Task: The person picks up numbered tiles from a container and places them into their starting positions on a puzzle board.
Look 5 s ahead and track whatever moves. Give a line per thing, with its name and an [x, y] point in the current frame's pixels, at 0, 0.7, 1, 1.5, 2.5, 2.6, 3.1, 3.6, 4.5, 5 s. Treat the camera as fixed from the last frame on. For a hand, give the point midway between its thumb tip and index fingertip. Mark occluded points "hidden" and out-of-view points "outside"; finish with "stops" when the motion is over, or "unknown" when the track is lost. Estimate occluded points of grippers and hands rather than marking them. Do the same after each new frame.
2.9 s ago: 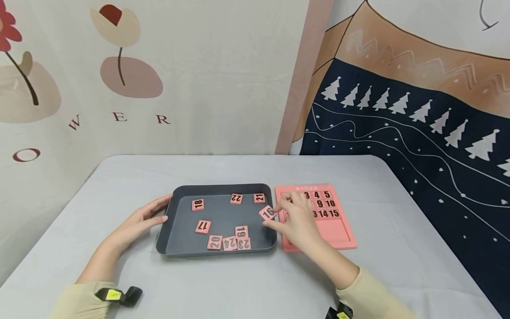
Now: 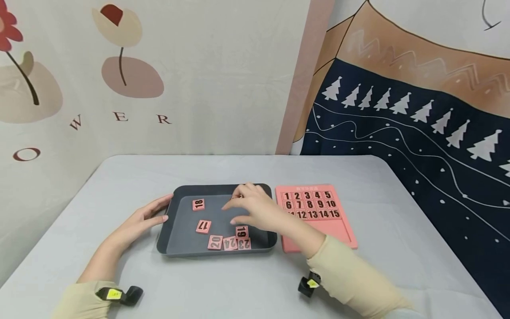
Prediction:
pink number tile 17: [204, 227] [204, 227] [204, 227] [205, 228] [230, 218] [234, 219] [270, 218] [298, 220] [308, 227] [305, 226]
right hand: [220, 217] [198, 226] [197, 227] [199, 228] [227, 224] [231, 225] [266, 226] [295, 228] [302, 235] [302, 233]

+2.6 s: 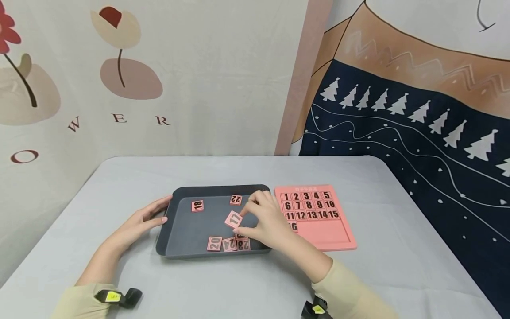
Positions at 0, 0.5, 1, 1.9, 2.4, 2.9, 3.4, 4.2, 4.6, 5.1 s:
pink number tile 17: [233, 220] [269, 219] [297, 221] [307, 228] [304, 227] hidden hidden [303, 226] stops
right hand: [230, 225] [266, 226] [294, 228] [302, 235] [301, 233] [286, 220] [233, 203] [191, 204] [190, 206] [190, 210]

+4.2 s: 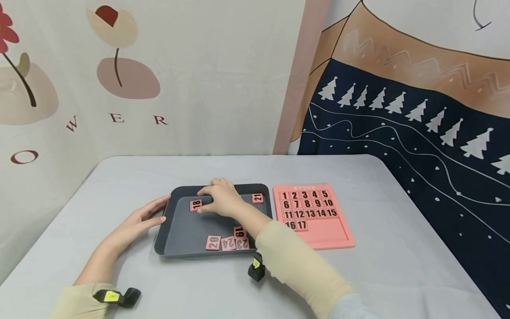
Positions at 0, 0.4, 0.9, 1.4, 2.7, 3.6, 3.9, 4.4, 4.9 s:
pink number tile 18: [196, 206] [196, 205] [194, 207] [193, 205] [251, 192] [316, 216] [316, 222] stops
right hand: [190, 204] [189, 206] [189, 210] [187, 209] [244, 199] [310, 221] [311, 229] stops

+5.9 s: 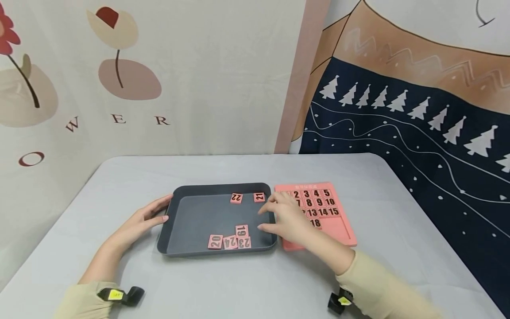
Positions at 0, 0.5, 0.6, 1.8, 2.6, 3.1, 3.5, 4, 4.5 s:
pink number tile 19: [241, 230] [241, 230] [242, 230] [252, 225] [312, 231] [332, 229] [331, 228] [328, 223] [327, 223]
right hand: [251, 223] [234, 231] [234, 231] [248, 226] [308, 232] [324, 229] [325, 227] [321, 223] [322, 220]

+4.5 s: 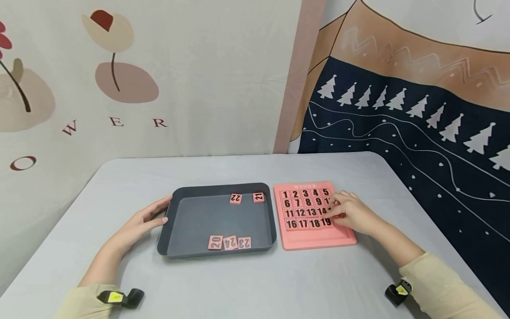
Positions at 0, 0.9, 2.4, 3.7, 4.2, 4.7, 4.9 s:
pink number tile 20: [215, 242] [215, 242] [215, 242] [226, 232] [261, 224] [299, 216] [313, 218]
right hand: [321, 219] [313, 227] [223, 238] [222, 238] [256, 230] [295, 223] [308, 224]

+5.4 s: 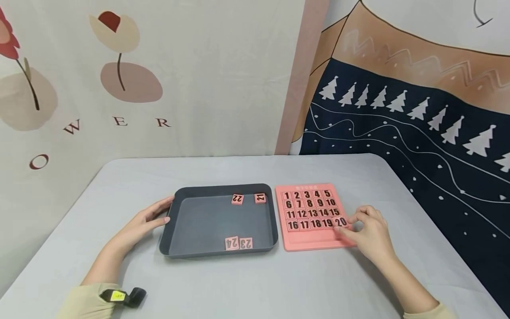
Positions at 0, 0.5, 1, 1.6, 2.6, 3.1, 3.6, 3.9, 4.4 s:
right hand: [335, 229] [338, 231] [336, 231] [336, 227] [265, 202] [253, 199] stops

